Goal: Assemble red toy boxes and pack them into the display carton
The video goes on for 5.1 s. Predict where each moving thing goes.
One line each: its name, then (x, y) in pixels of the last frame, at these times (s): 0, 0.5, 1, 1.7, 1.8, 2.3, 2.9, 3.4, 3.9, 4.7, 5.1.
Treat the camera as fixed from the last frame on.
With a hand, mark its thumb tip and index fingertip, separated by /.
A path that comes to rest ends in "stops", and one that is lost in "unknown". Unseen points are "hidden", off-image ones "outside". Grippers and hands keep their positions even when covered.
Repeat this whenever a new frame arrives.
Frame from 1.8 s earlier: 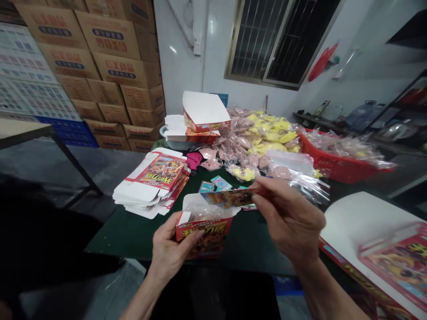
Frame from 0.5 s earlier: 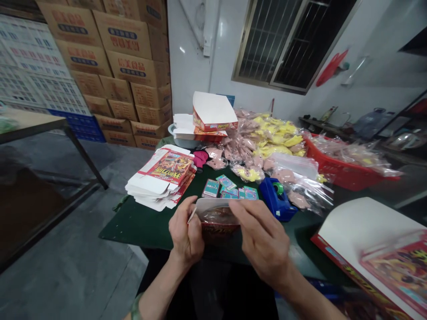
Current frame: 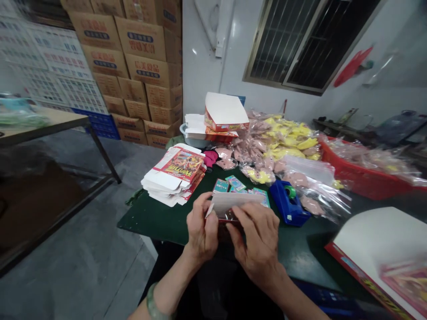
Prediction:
left hand: (211, 212)/(212, 195) (211, 220)/(211, 206) (212, 203)/(217, 199) (211, 204)/(211, 203) (211, 205)/(212, 204) (217, 203)/(220, 204) (220, 216)/(219, 208) (230, 214)/(233, 208) stops
right hand: (230, 224)/(232, 208) (249, 219)/(270, 201) (251, 215)/(247, 208) (251, 223)/(252, 213) (252, 221)/(253, 214) (249, 217)/(241, 209) (240, 226)/(240, 212) (310, 200)/(304, 201) (302, 198)/(301, 199) (290, 220)/(287, 228) (252, 217)/(267, 189)

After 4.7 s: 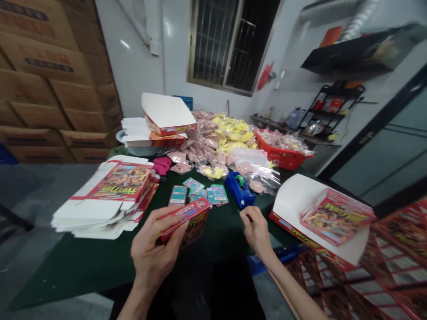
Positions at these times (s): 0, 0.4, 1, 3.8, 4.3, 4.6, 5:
red toy box: (186, 223) (184, 226) (182, 227) (321, 182) (306, 192) (302, 192) (304, 196)
right hand: (241, 208)/(240, 215) (199, 222)/(211, 189) (193, 217)/(205, 205) (328, 181)/(323, 172) (313, 182)/(311, 181) (303, 178)/(309, 184) (331, 175)/(332, 181)

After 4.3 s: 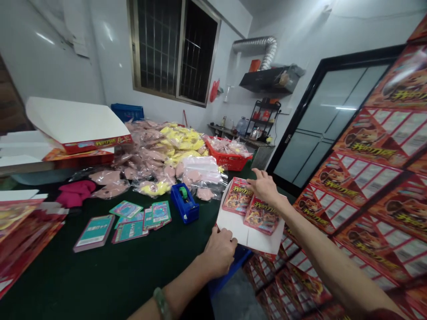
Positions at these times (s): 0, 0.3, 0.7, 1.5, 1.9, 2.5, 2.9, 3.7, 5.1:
red toy box: (12, 216) (12, 216) (12, 216) (12, 216) outside (51, 271) (125, 302) (131, 251) (131, 273)
left hand: (234, 260)/(234, 247) (239, 261)/(236, 248) (238, 257)/(236, 242) (153, 278)/(162, 252) outside outside (75, 303)/(88, 298) (93, 256)/(90, 244) (71, 258)/(71, 265)
right hand: (247, 185)/(247, 184) (239, 184)/(246, 187) (257, 177)/(261, 182) (209, 204)/(211, 192) outside outside/(7, 241) (50, 283)/(45, 288) (125, 229)/(134, 201) (141, 241)/(133, 240)

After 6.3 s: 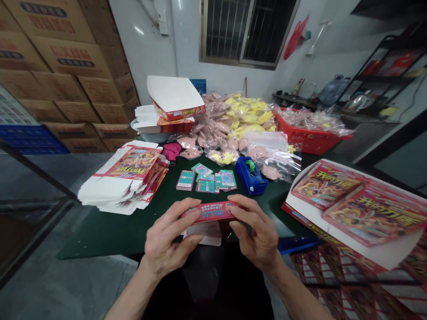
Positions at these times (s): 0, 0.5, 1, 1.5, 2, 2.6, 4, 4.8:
red toy box: (210, 220) (210, 215) (210, 216) (201, 206) (205, 201) (206, 203) (178, 213) (197, 224)
bagged yellow toy: (222, 156) (222, 156) (222, 156) (222, 156) (222, 156) (222, 156) (217, 154) (214, 179)
left hand: (199, 226)/(203, 213) (205, 217)/(191, 200) (204, 215)/(192, 198) (200, 205)/(185, 192) (202, 207)/(190, 194) (201, 207)/(213, 195) (179, 222)/(175, 216) (200, 226)/(194, 211)
right hand: (232, 221)/(230, 212) (264, 176)/(267, 174) (264, 168)/(264, 169) (260, 182)/(260, 182) (221, 205)/(221, 217) (208, 202)/(211, 217) (218, 155)/(219, 150) (206, 181)/(210, 170)

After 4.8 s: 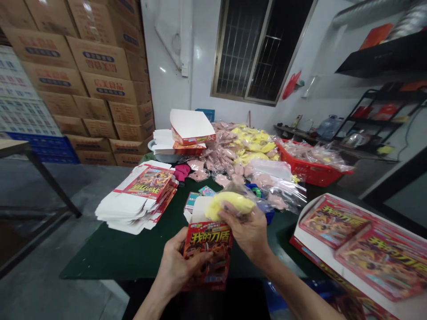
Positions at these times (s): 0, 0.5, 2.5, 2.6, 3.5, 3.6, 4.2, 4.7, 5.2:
red toy box: (207, 251) (211, 251) (151, 243) (144, 245) (132, 253) (133, 253) (137, 255) (164, 247) (186, 243)
bunch of picture cards: hidden hidden (228, 201) (228, 200) (194, 201) (193, 202) (191, 204) (223, 175) (205, 195)
left hand: (212, 254)/(205, 236) (212, 255)/(206, 239) (157, 249)/(149, 244) (150, 249)/(140, 243) (139, 255)/(129, 249) (138, 256)/(130, 250) (143, 258)/(139, 254) (165, 250)/(161, 245) (195, 252)/(189, 240)
right hand: (221, 207)/(225, 196) (232, 223)/(229, 206) (232, 204)/(229, 201) (230, 196)/(225, 191) (193, 208)/(196, 208) (194, 206)/(196, 210) (189, 209)/(194, 212) (230, 176)/(235, 162) (180, 252)/(189, 243)

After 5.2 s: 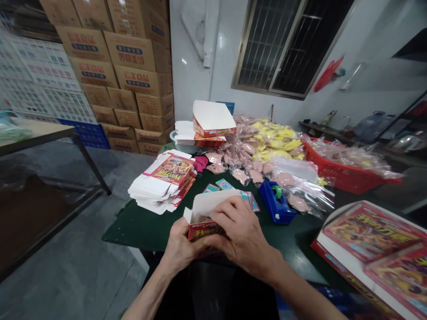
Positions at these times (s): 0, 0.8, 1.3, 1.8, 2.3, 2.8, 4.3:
red toy box: (208, 227) (193, 225) (205, 228) (209, 233) (210, 232) (209, 233) (210, 217)
bunch of picture cards: (228, 185) (197, 212) (205, 221) hidden hidden hidden hidden
left hand: (216, 236)/(210, 225) (197, 226)/(161, 211) (177, 223)/(177, 220) (180, 228)/(189, 232) (191, 223)/(196, 223) (191, 228)/(197, 224) (212, 221)/(211, 209)
right hand: (205, 232)/(212, 226) (215, 223)/(216, 205) (229, 224)/(233, 207) (228, 254)/(227, 232) (233, 231)/(226, 225) (232, 239)/(225, 228) (289, 199)/(289, 200)

